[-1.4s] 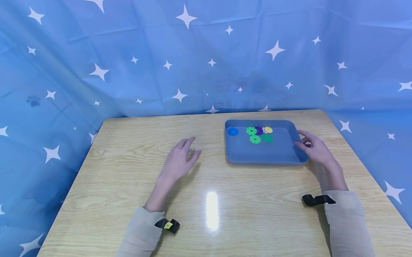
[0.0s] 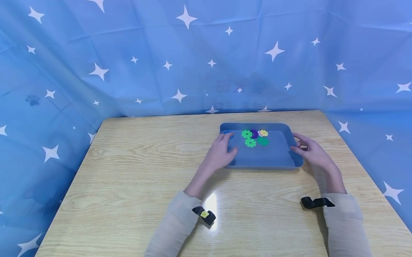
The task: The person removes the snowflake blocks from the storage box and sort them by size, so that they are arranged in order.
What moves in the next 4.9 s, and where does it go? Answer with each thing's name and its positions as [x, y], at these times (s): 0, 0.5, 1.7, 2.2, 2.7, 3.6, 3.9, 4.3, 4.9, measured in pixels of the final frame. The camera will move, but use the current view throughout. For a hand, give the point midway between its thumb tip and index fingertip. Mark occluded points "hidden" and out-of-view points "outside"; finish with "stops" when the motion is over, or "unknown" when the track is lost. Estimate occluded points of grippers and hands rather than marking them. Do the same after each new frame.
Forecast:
blue snowflake block: [227, 133] [226, 134] [239, 142] [243, 141] [240, 138] [210, 136] [210, 139] [211, 141] [213, 141]
left hand: [240, 140] [244, 137] [244, 141] [250, 140] [244, 136] [214, 135] [214, 138] stops

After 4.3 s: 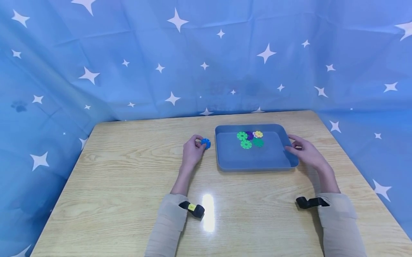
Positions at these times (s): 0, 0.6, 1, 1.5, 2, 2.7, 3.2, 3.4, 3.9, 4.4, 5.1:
light green snowflake block: [246, 144] [246, 144] [246, 144] [246, 144] [246, 144] [246, 144] [243, 146] [242, 148] [240, 148] [241, 146] [221, 147]
left hand: [210, 142] [210, 141] [210, 139] [219, 135] [233, 141] [248, 143] [250, 146] [248, 146] [247, 148] [247, 142] [227, 143]

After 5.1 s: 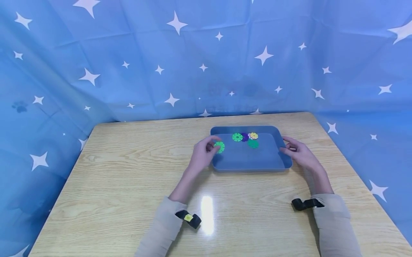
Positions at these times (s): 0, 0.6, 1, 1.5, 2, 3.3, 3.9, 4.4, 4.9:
light green snowflake block: [219, 147] [198, 146] [192, 147] [194, 144] stops
left hand: [226, 144] [203, 143] [197, 143] [198, 142] [199, 143] [205, 136] [226, 136] [239, 139] [244, 139]

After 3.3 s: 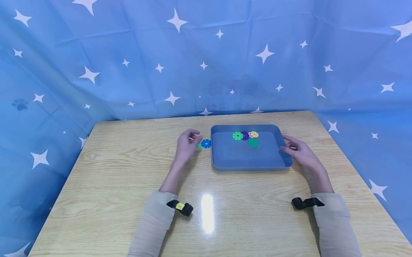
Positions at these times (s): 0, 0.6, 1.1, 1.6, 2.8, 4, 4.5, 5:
light green snowflake block: [238, 136] [238, 136] [238, 136] [238, 136] [239, 146] [218, 140] [198, 139] [186, 142]
left hand: [206, 135] [226, 135] [239, 137] [245, 137] [246, 145] [223, 137] [203, 135] [191, 139]

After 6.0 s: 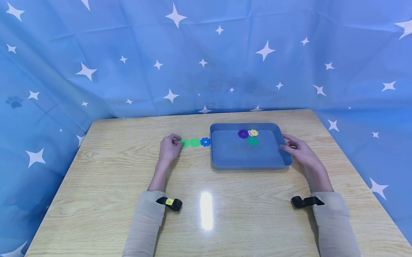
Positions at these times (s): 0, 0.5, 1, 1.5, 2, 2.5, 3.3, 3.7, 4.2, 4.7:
dark green snowflake block: [253, 141] [253, 141] [253, 141] [253, 141] [253, 141] [253, 141] [254, 142] [251, 147] [249, 147] [241, 141]
left hand: [187, 141] [186, 140] [197, 135] [216, 138] [234, 141] [247, 142] [259, 143] [257, 145] [256, 145] [247, 138]

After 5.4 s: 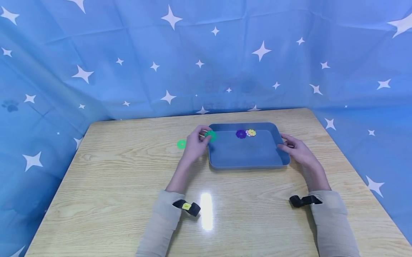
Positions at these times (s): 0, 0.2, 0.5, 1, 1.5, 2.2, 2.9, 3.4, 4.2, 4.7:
dark green snowflake block: [210, 136] [201, 137] [186, 139] [169, 142] [169, 144] stops
left hand: [216, 133] [206, 134] [191, 135] [174, 139] [174, 142] [175, 144] [175, 139] [194, 139] [227, 141] [242, 140]

